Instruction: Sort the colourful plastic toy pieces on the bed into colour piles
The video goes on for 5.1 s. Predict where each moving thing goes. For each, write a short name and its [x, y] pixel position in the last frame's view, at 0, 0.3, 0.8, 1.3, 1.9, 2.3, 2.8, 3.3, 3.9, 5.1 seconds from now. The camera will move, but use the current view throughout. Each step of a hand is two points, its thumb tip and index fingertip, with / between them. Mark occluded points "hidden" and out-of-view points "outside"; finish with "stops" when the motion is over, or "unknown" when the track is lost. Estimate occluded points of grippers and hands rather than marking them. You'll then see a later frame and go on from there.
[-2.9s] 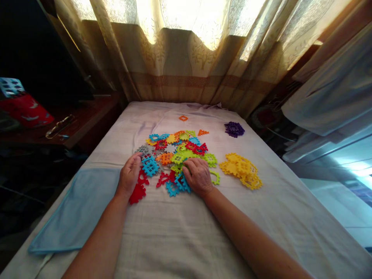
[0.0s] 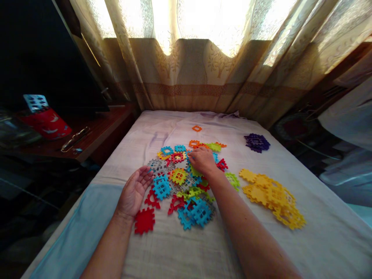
yellow toy tile: hidden [179, 154] [179, 153] [200, 148] [208, 153] [258, 163] [260, 174] hidden hidden hidden
right hand: [190, 158]/[188, 157] [180, 159]/[181, 153] [177, 158]/[181, 151] [200, 150]/[201, 156] [210, 152]/[210, 156] [260, 166]/[256, 163] [269, 177]/[260, 169] [220, 169]/[213, 165] [161, 158]/[163, 157] [279, 186]/[284, 181]

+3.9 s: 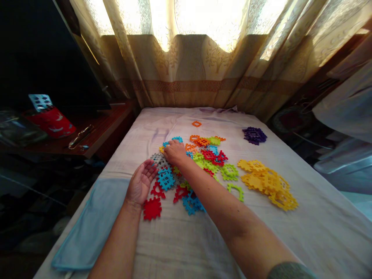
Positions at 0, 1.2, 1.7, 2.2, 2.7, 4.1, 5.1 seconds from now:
pile of yellow toy pieces: [269, 183] [269, 183] [258, 165] [243, 147] [235, 134] [228, 127] [227, 128]
right hand: [163, 152]/[165, 152] [275, 174]/[280, 170] [238, 169]/[251, 158] [231, 147]/[240, 142] [224, 136]/[234, 132] [217, 129]/[217, 123] [190, 130]/[189, 130]

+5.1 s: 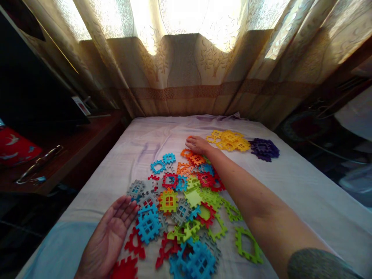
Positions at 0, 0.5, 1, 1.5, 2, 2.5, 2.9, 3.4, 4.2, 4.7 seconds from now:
pile of mixed-colour toy pieces: [181, 203] [186, 236] [188, 229] [191, 223] [182, 214] [176, 203] stops
lime green window tile: hidden [251, 209] [251, 209] [251, 209] [251, 209] [251, 209] [243, 213] [240, 205] [263, 219] [271, 226]
left hand: [116, 204]/[122, 199] [147, 219]/[149, 200] [169, 274]/[156, 222] [172, 244]/[153, 211] [186, 250]/[164, 216] [188, 266]/[185, 234] outside/[201, 252] outside/[203, 264] outside/[194, 257] outside/[183, 273]
right hand: [185, 144]/[185, 143] [181, 188]/[180, 176] outside/[178, 248] [240, 217]/[249, 200] [214, 201]/[207, 182] [226, 225]/[220, 217] [228, 217]/[229, 212] [248, 212]/[242, 204] [260, 222]/[261, 219] [228, 248]/[227, 233]

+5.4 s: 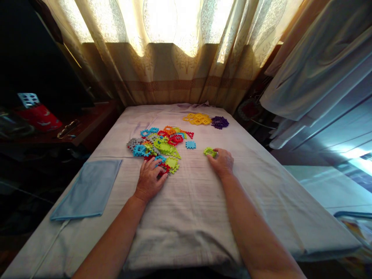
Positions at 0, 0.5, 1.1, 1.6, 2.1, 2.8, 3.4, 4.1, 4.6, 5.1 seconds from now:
solid lime green tile: [173, 164] [173, 164] [172, 161] [217, 147] [217, 151] stops
lime green arch frame piece: hidden hidden hidden [172, 167] [172, 167] [172, 166] [186, 161] [172, 170] [196, 158] [218, 160]
grey window tile: hidden hidden hidden [164, 174] [164, 174] [164, 174] [177, 162] [167, 169] stops
left hand: [165, 174]/[164, 174] [166, 174]/[165, 174] [165, 173]/[163, 172] [160, 171]/[158, 171] [158, 171]/[157, 171] [159, 171]/[158, 172] [160, 172]/[159, 173] [165, 174]/[166, 168] [165, 175]/[167, 171] [164, 175]/[167, 171]
right hand: [210, 155]/[213, 151] [176, 166]/[175, 159] [176, 166]/[176, 161] [217, 152]/[220, 150] [216, 153]/[217, 150] [177, 173]/[172, 168] [187, 165]/[185, 164] [176, 169]/[175, 170] [202, 153]/[199, 156] [226, 152]/[222, 152]

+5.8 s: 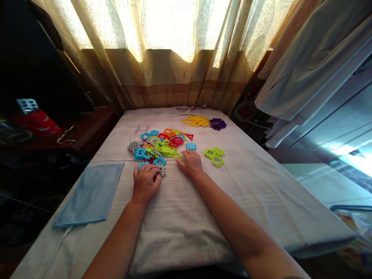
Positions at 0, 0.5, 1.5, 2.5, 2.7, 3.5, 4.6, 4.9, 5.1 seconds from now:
lime green toy tile: hidden hidden hidden [176, 132] [177, 131] [214, 143] hidden hidden hidden
left hand: [158, 176]/[161, 174] [156, 172]/[159, 171] [152, 172]/[159, 170] [152, 169]/[158, 168] stops
right hand: [177, 160]/[180, 155] [188, 156]/[188, 156] [175, 151]/[171, 145] [178, 136]/[174, 130] [177, 136]/[175, 130] [213, 144]/[214, 142] [183, 138]/[186, 136] [181, 139]/[185, 135] [180, 141]/[184, 137]

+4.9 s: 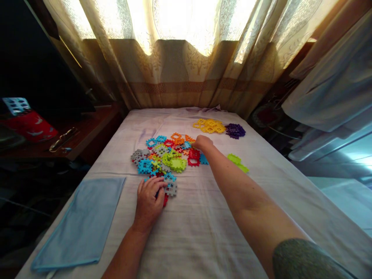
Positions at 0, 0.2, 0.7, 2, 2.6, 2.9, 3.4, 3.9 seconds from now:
grey window tile: [171, 188] [171, 188] [171, 188] [156, 187] [157, 192] [158, 194] [159, 198] [159, 198]
small lime green toy piece: [191, 145] [191, 144] [221, 146] hidden hidden hidden hidden hidden
lime green square tile: [178, 164] [178, 164] [178, 164] [178, 164] [184, 168] [202, 171] [238, 168] [241, 168]
left hand: [161, 187]/[167, 186] [161, 187]/[167, 186] [163, 188]/[167, 185] [155, 189]/[155, 178] [177, 182]/[177, 164] [170, 184]/[168, 169] [142, 175]/[144, 169] [142, 174]/[143, 169]
right hand: [192, 147]/[196, 143] [192, 150]/[196, 145] [220, 151]/[223, 147] [196, 181]/[190, 175] [191, 177]/[188, 174] [209, 173]/[205, 166] [247, 164]/[243, 162] [218, 170]/[213, 166]

